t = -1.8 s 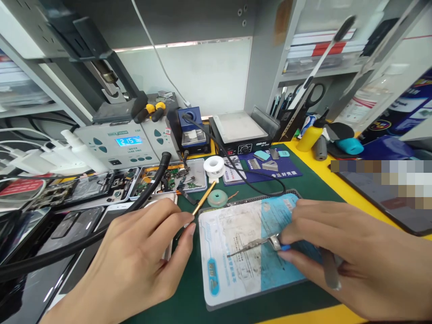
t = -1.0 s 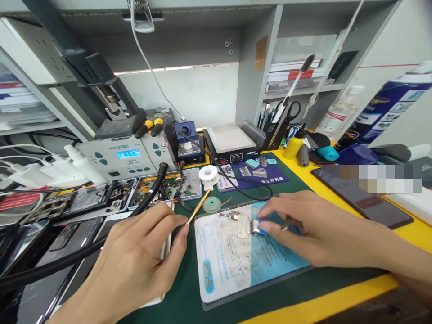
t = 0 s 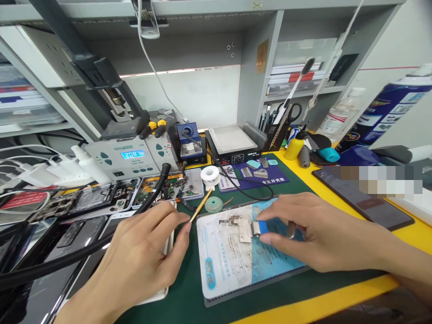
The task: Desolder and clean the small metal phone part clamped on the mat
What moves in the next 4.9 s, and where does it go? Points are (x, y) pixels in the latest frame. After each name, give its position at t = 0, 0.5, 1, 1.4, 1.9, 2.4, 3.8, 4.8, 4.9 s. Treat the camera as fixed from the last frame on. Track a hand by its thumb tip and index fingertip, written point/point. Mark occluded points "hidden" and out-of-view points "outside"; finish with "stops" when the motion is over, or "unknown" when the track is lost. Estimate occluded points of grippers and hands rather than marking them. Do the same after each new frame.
metal tweezers: (291, 229) (288, 230) (323, 187) (309, 175) (297, 178) (290, 181) (303, 187) (285, 229) (284, 231)
left hand: (184, 223)/(189, 223) (185, 224)/(189, 224) (183, 223)/(188, 223) (186, 224)/(187, 225) (180, 221)/(182, 220) (199, 225)/(190, 223) (198, 205)/(186, 201) (187, 220)/(190, 220) (190, 222)/(193, 222)
right hand: (265, 238)/(255, 227) (265, 239)/(255, 229) (290, 188)/(278, 206) (286, 180)/(288, 202) (274, 171)/(281, 191) (282, 156)/(281, 182) (277, 193)/(260, 196) (267, 244)/(257, 232) (267, 245)/(257, 232)

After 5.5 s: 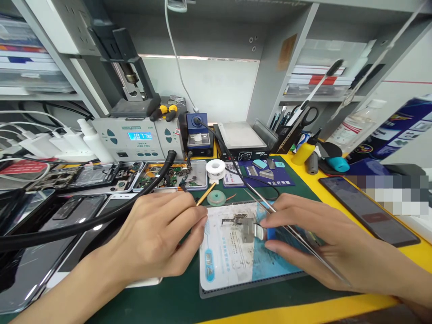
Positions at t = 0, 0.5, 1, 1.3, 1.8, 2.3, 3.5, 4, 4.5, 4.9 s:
metal tweezers: (296, 235) (295, 235) (295, 235) (296, 234) (295, 234) (295, 235) (300, 219) (294, 195) (301, 178) (297, 174)
left hand: (198, 219)/(202, 220) (199, 222)/(205, 221) (201, 220)/(206, 220) (199, 221)/(205, 221) (201, 220)/(206, 221) (200, 220)/(205, 222) (208, 224)/(196, 215) (208, 225)/(195, 216) (206, 222)/(198, 217) (199, 218)/(204, 221)
right hand: (272, 246)/(263, 232) (272, 246)/(262, 232) (272, 245)/(263, 232) (272, 245)/(262, 233) (273, 245)/(264, 233) (274, 242)/(263, 231) (275, 228)/(265, 215) (282, 194)/(270, 173) (293, 168)/(285, 154) (291, 172)/(278, 167)

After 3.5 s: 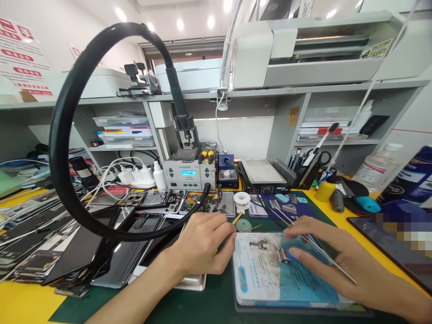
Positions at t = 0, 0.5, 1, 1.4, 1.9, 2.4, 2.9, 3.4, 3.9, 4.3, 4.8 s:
metal tweezers: (314, 245) (308, 226) (313, 212) (308, 208) (308, 205) (307, 203) (307, 205) (301, 216) (305, 219) (305, 216) (298, 213)
left hand: (242, 241)/(232, 234) (242, 242)/(232, 234) (240, 239)/(234, 235) (236, 234)/(239, 238) (236, 235)/(239, 239) (228, 225)/(229, 226) (219, 215)/(218, 215) (221, 226)/(217, 222) (231, 236)/(221, 233) (230, 237)/(222, 231) (228, 239)/(220, 231)
right hand: (294, 251)/(286, 240) (297, 223)/(288, 207) (304, 204)/(299, 192) (302, 206)/(294, 202) (307, 207)/(302, 207) (309, 210)/(303, 209) (310, 211)/(303, 214) (297, 221)/(293, 225) (300, 219)/(291, 220) (301, 218)/(290, 216) (293, 216)/(284, 211)

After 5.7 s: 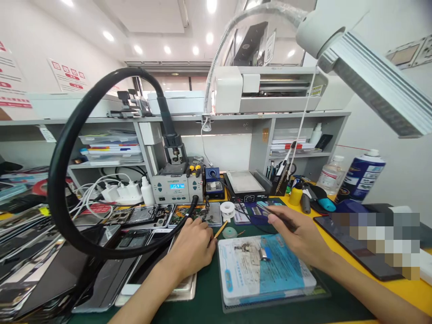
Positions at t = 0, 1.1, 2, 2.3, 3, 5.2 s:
right hand: (270, 215)/(261, 210) (177, 165)/(183, 160) (171, 165)/(178, 160) (170, 165)/(177, 160) (176, 158)/(182, 154) unknown

